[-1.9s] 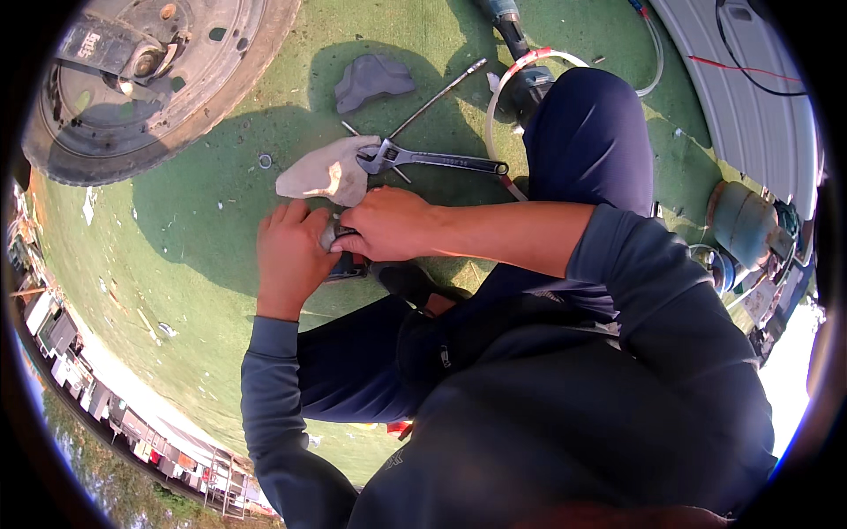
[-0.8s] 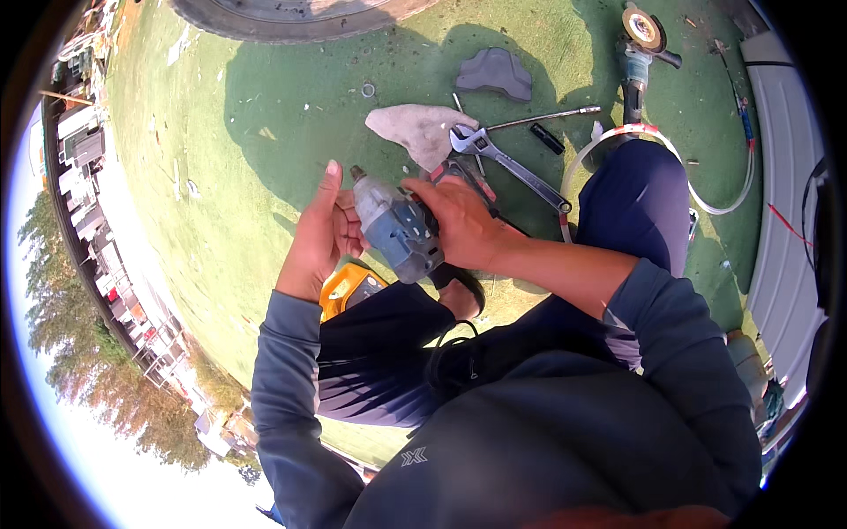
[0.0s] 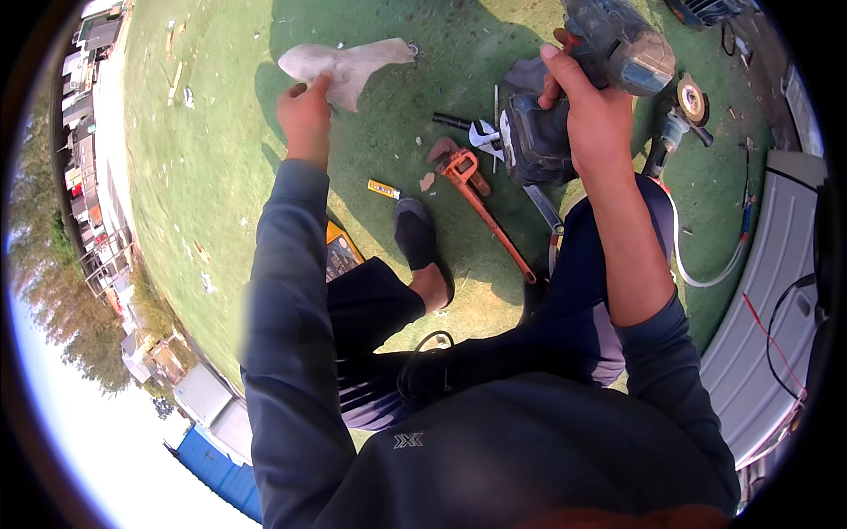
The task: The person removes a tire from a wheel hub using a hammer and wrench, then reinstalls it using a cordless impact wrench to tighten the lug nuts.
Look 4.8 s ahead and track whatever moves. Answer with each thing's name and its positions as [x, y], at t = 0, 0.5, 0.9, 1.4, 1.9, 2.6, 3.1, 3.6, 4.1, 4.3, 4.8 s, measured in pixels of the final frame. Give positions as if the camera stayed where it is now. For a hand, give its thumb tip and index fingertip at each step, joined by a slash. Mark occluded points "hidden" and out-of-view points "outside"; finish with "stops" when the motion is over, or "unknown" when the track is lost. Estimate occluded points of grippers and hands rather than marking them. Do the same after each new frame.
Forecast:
cordless impact wrench: [582, 86] [592, 101] [530, 111] [547, 112] [554, 121] [566, 105] [624, 134] [632, 64] stops
white rag: [341, 67] [307, 6] stops
long black socket: [451, 120] [463, 108] [430, 3] outside outside outside [554, 1] outside outside outside outside
left hand: [333, 78]/[325, 83] [445, 122]/[446, 109] [411, 43]/[410, 18] [405, 2]/outside outside outside outside outside outside outside outside
right hand: [549, 50]/[553, 37] [552, 86]/[558, 87] [508, 126]/[507, 101] [525, 122]/[508, 96] [526, 131]/[507, 107] [520, 104]/[519, 84] [592, 123]/[592, 103] [616, 33]/[593, 35] [630, 42]/[599, 37] [636, 41]/[602, 36] [622, 39]/[597, 36]

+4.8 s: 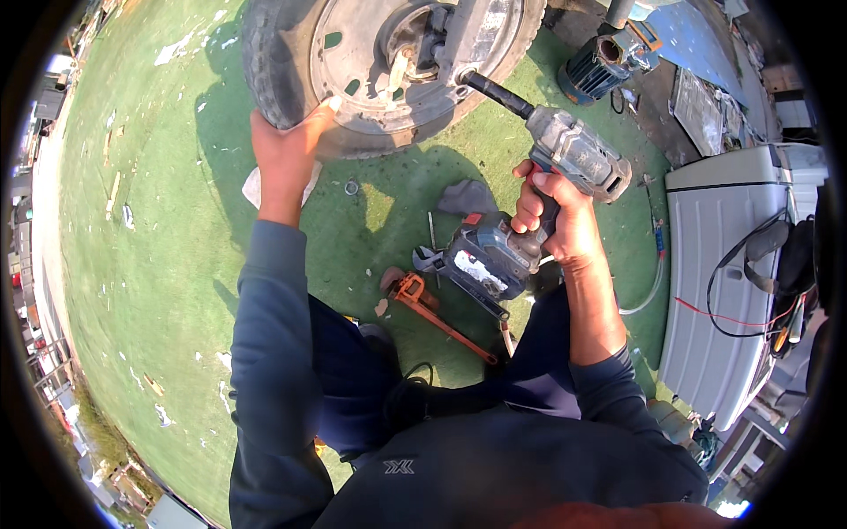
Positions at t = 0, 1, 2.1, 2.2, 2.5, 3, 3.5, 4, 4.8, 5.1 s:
long black socket: [496, 93] [519, 91] [516, 91] stops
front wheel with tire: [386, 53] [392, 78] [376, 77] stops
left hand: [328, 102]/[303, 88] [355, 109]/[296, 90] [348, 106]/[290, 87] [347, 106]/[291, 85] [345, 102]/[291, 82] [344, 101]/[291, 82] [346, 99]/[293, 82] [348, 98]/[289, 83] [330, 99]/[288, 75] [330, 101]/[286, 79]
right hand: [541, 175]/[520, 172] [548, 160]/[528, 157] [543, 167]/[539, 174] [543, 167]/[540, 175] [543, 167]/[539, 175] [540, 167]/[537, 175] [541, 168]/[537, 176] [539, 166]/[532, 157] [531, 174]/[532, 173] [533, 170]/[532, 170]

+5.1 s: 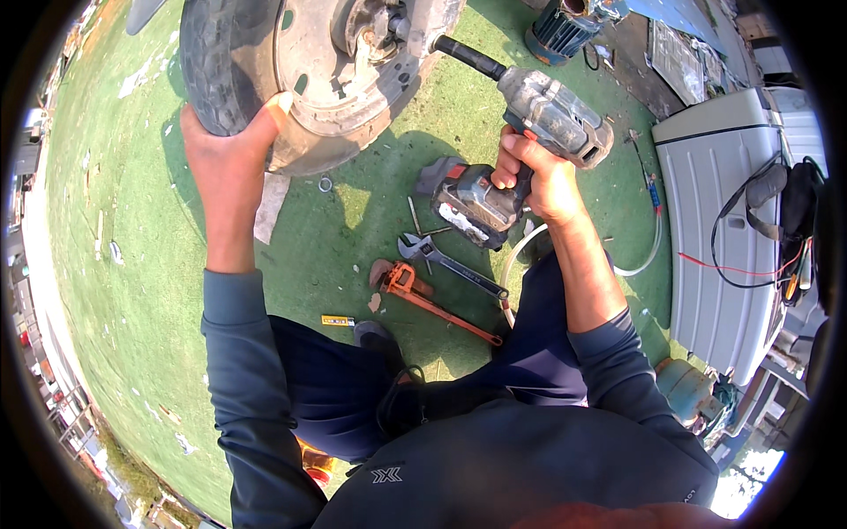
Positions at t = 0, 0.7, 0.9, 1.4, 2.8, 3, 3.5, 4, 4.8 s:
front wheel with tire: [308, 69] [313, 64] [313, 65] [317, 55] [317, 39] [316, 40] [320, 44] [312, 48] [315, 50]
right hand: [508, 137]/[508, 137] [511, 136]/[510, 139] [512, 135]/[511, 140] [523, 120]/[494, 112] [504, 135]/[506, 142] stops

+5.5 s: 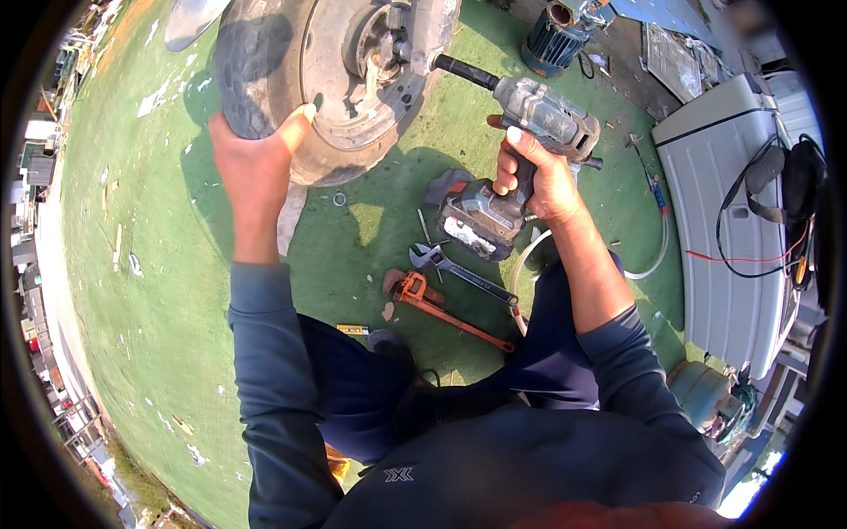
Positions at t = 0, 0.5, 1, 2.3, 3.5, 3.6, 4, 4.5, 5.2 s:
cordless impact wrench: [524, 155] [530, 160] [531, 159] [532, 153] [534, 157] [533, 156] [533, 154] [537, 153] [551, 137]
long black socket: [467, 73] [472, 74] [475, 72] [473, 71] [478, 70] [479, 69] [477, 70] [477, 71] [521, 69]
front wheel with tire: [331, 74] [326, 75] [325, 79] [328, 78] [332, 80] [331, 81] [329, 85] [327, 88] [369, 66]
left hand: [304, 107]/[253, 100] [310, 109]/[256, 99] [303, 107]/[254, 98] [306, 102]/[253, 100] [317, 105]/[248, 108] [318, 105]/[246, 108] [317, 109]/[256, 107] [318, 111]/[259, 108] [410, 135]/[318, 126]
right hand: [512, 131]/[492, 127] [511, 142]/[511, 147] [513, 139]/[512, 145] [511, 143]/[503, 134] [523, 128]/[500, 126] [525, 128]/[500, 125] [519, 136]/[515, 143] [519, 136]/[519, 146] [545, 112]/[521, 103]

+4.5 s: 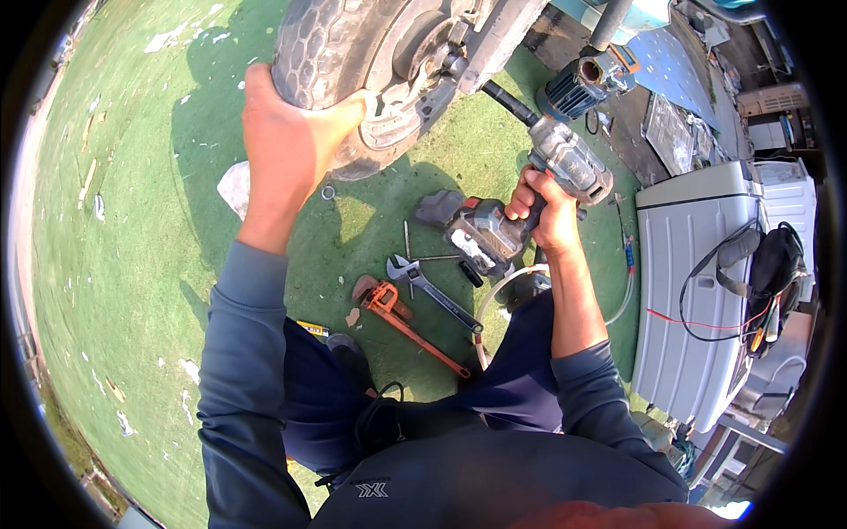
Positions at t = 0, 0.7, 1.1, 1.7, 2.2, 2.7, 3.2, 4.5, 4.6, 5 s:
cordless impact wrench: [543, 192] [555, 180] [581, 164] [524, 184] [519, 183] [524, 182] stops
long black socket: [508, 103] [544, 112] [524, 110] [489, 108] [483, 101] [489, 99] stops
front wheel with tire: [375, 74] [435, 66] [427, 56] [415, 33] [398, 30] stops
left hand: [360, 94]/[296, 71] [446, 145]/[363, 109] [463, 156]/[379, 110] [361, 107]/[294, 67] [329, 77]/[280, 55] [331, 67]/[286, 44] [329, 67]/[287, 43] [326, 65]/[281, 41] stops
right hand: [531, 173]/[527, 182] [556, 157]/[533, 143] [564, 157]/[551, 147] [508, 172]/[504, 173] [493, 184]/[493, 178] [502, 183]/[506, 185] [504, 178]/[507, 186] [505, 172]/[505, 184] [503, 174]/[503, 183] [510, 173]/[509, 176]

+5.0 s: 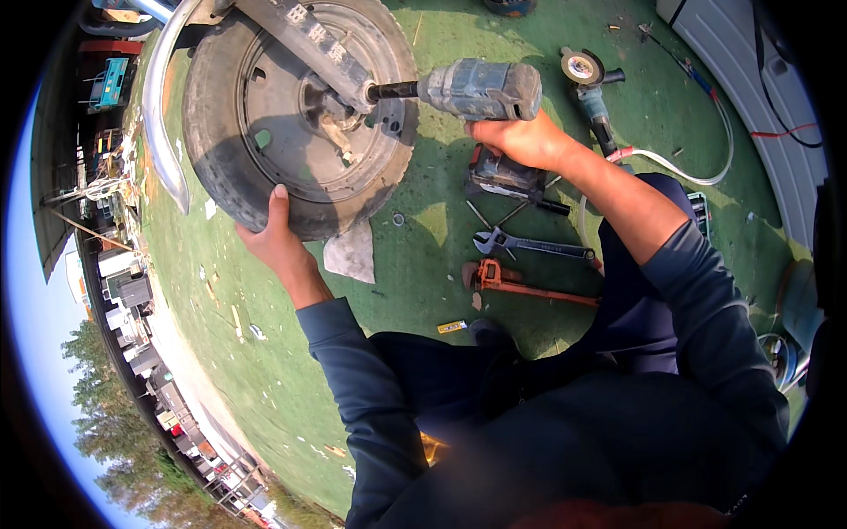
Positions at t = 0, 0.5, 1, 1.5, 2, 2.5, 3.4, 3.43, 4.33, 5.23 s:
cordless impact wrench: [490, 114] [492, 112] [492, 117] [502, 111] [502, 111] [505, 110] [508, 109] [509, 109] [510, 117] [516, 106]
long black socket: [393, 90] [395, 90] [400, 88] [408, 83] [408, 81] [409, 80] [415, 78] [415, 77] [412, 75] [422, 63]
front wheel with tire: [302, 112] [300, 115] [302, 121] [308, 132] [310, 138] [309, 141] [312, 147] [313, 147] [307, 152] [307, 158]
left hand: [278, 186]/[252, 189] [278, 186]/[251, 187] [282, 182]/[256, 188] [286, 183]/[260, 190] [287, 183]/[260, 191] [288, 183]/[259, 191] [287, 184]/[257, 190] [286, 184]/[257, 190] [286, 177]/[258, 189] [308, 171]/[272, 191]
right hand: [469, 126]/[474, 127] [470, 125]/[470, 118] [472, 132]/[486, 134] [478, 123]/[484, 126] [481, 126]/[483, 120] [478, 123]/[476, 115] [483, 119]/[486, 119] [483, 118]/[487, 119] [478, 105]/[481, 113] [491, 102]/[492, 98]

